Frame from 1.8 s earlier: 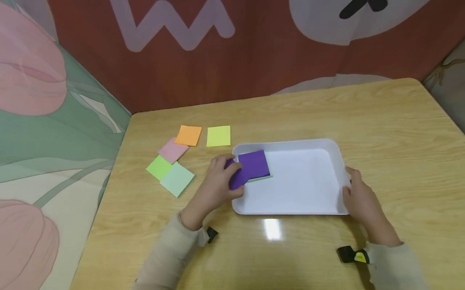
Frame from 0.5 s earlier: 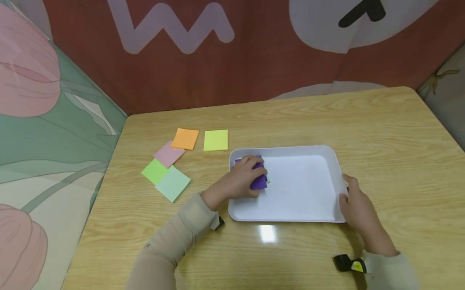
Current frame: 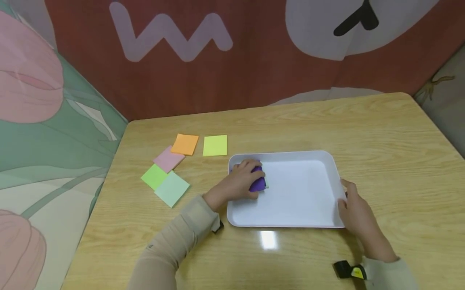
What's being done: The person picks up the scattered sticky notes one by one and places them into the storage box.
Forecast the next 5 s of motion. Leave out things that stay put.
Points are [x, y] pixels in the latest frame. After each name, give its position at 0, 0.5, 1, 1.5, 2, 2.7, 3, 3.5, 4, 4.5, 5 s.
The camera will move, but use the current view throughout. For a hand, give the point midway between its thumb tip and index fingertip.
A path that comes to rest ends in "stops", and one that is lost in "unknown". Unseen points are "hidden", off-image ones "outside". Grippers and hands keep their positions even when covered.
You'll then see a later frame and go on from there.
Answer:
left hand: [263, 186] [263, 183] [263, 182] [256, 169] [239, 157] [223, 149] [225, 149] [228, 147] [222, 148] stops

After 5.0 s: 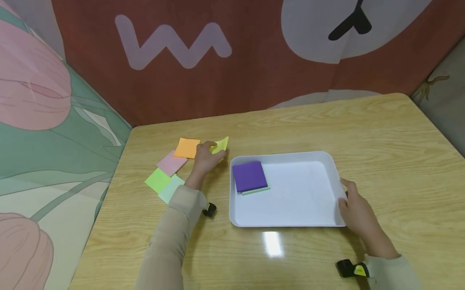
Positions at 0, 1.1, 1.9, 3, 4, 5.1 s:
yellow sticky note pad: [218, 147] [243, 154] [256, 167] [254, 174] [249, 174] [249, 174]
left hand: [222, 149] [245, 159] [259, 173] [257, 181] [234, 174] [189, 187]

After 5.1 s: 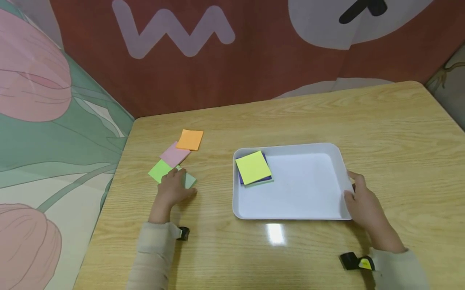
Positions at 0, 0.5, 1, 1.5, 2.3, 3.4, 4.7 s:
mint green sticky note pad: [179, 182] [181, 182] [185, 187] [194, 186] [212, 184] [246, 188] [261, 194]
left hand: [192, 180] [190, 179] [194, 182] [201, 180] [219, 180] [252, 190] [269, 197]

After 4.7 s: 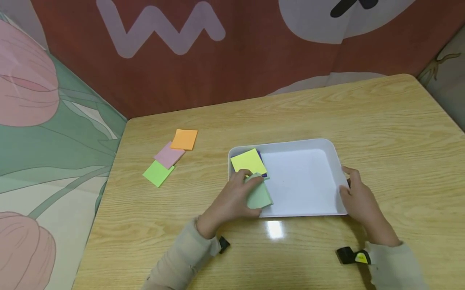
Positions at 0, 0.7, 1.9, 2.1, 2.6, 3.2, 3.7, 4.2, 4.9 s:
left hand: [265, 195] [264, 197] [264, 200] [265, 202] [266, 202] [258, 196] [235, 181] [210, 170] [183, 160]

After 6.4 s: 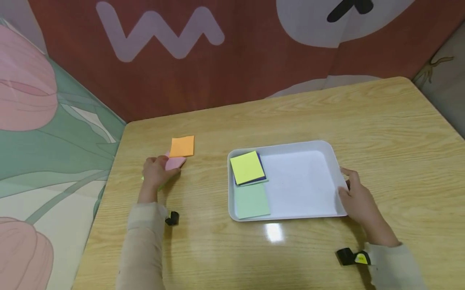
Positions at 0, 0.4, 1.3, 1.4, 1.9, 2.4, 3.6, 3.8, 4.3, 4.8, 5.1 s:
pink sticky note pad: [172, 162] [178, 167] [201, 180] [205, 181] [214, 186] [215, 184] [253, 196] stops
orange sticky note pad: [182, 146] [186, 149] [191, 152] stops
left hand: [174, 164] [179, 171] [204, 185] [207, 187] [216, 191] [218, 190] [255, 204] stops

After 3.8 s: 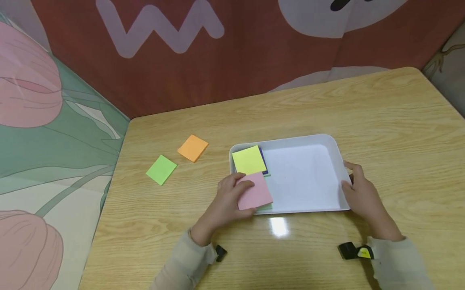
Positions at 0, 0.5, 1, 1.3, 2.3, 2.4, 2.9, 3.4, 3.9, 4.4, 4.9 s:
left hand: [257, 198] [256, 198] [256, 199] [258, 200] [252, 194] [247, 189] [219, 170] [207, 162] [201, 164] [199, 156] [198, 150]

